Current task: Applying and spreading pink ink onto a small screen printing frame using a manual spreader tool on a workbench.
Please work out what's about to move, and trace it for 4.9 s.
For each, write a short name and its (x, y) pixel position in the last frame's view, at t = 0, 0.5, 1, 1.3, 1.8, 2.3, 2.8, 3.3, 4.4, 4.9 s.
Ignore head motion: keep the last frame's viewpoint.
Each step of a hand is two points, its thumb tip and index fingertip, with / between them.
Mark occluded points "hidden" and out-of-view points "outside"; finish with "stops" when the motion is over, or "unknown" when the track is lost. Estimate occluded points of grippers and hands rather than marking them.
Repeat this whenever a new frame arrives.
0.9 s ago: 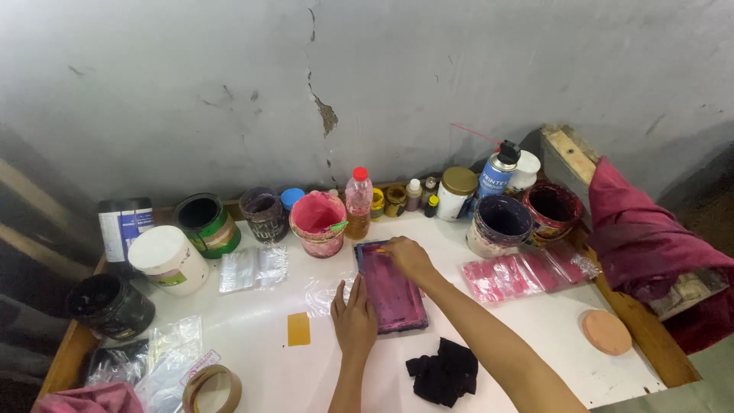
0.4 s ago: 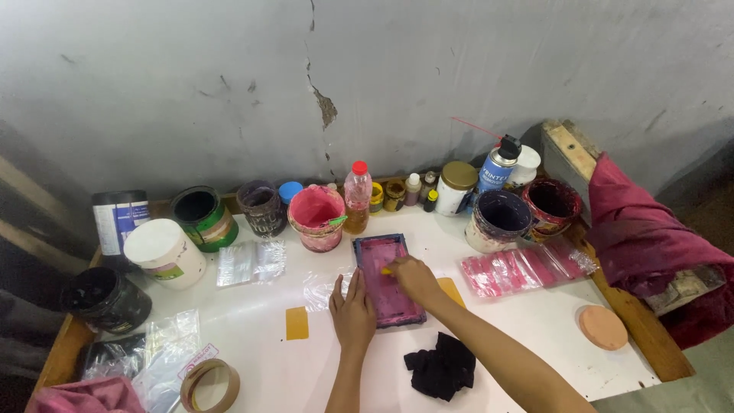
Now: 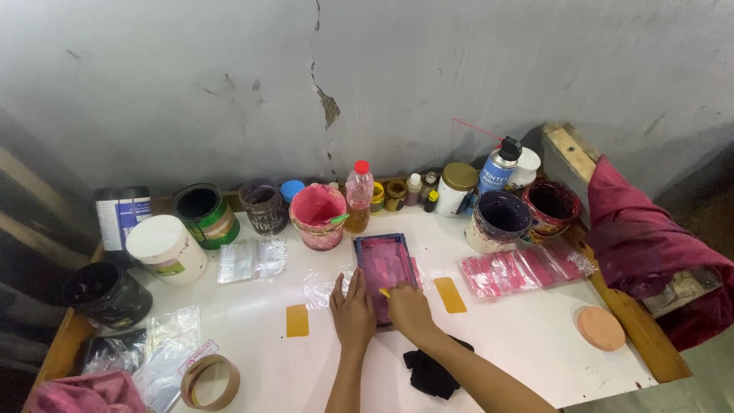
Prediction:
small yellow squeegee: (385, 294) (386, 267) (382, 263) (380, 260) (376, 255) (376, 250) (373, 261) (379, 277) (378, 243) (389, 272)
left hand: (363, 295)/(361, 270) (363, 295)/(361, 272) (363, 294)/(361, 273) (363, 295)/(361, 273) (364, 297)/(361, 273) (372, 291)/(359, 273) (413, 325)/(360, 285) (405, 321)/(361, 286) stops
right hand: (394, 299)/(392, 300) (395, 274)/(393, 278) (389, 269)/(385, 274) (392, 258)/(391, 261) (377, 257)/(383, 260) (383, 253)/(387, 254) (379, 265)/(376, 255) (389, 278)/(376, 272) (388, 246)/(379, 248) (392, 274)/(384, 271)

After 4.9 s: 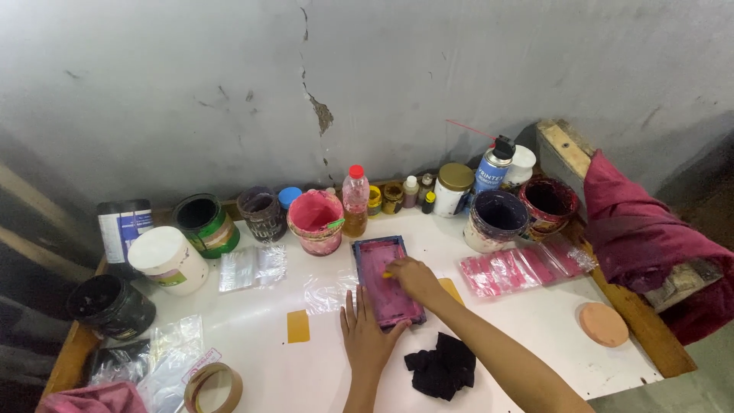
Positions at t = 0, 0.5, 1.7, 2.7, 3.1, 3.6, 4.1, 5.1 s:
small yellow squeegee: (389, 274) (395, 297) (393, 297) (393, 307) (396, 313) (405, 312) (405, 312) (361, 333)
small screen printing frame with pink ink: (389, 283) (389, 283) (389, 283) (389, 283) (389, 283) (389, 283) (391, 280) (351, 294)
left hand: (409, 321)/(363, 288) (410, 320)/(363, 287) (406, 321)/(363, 288) (408, 321)/(363, 288) (412, 328)/(364, 287) (368, 303)/(365, 310) (372, 300)/(363, 301) (325, 317)/(322, 319)
right hand: (392, 276)/(384, 273) (396, 301)/(391, 300) (394, 299)/(399, 305) (402, 322)/(390, 303) (400, 315)/(394, 312) (442, 295)/(433, 278) (439, 298)/(428, 282) (439, 288)/(433, 280)

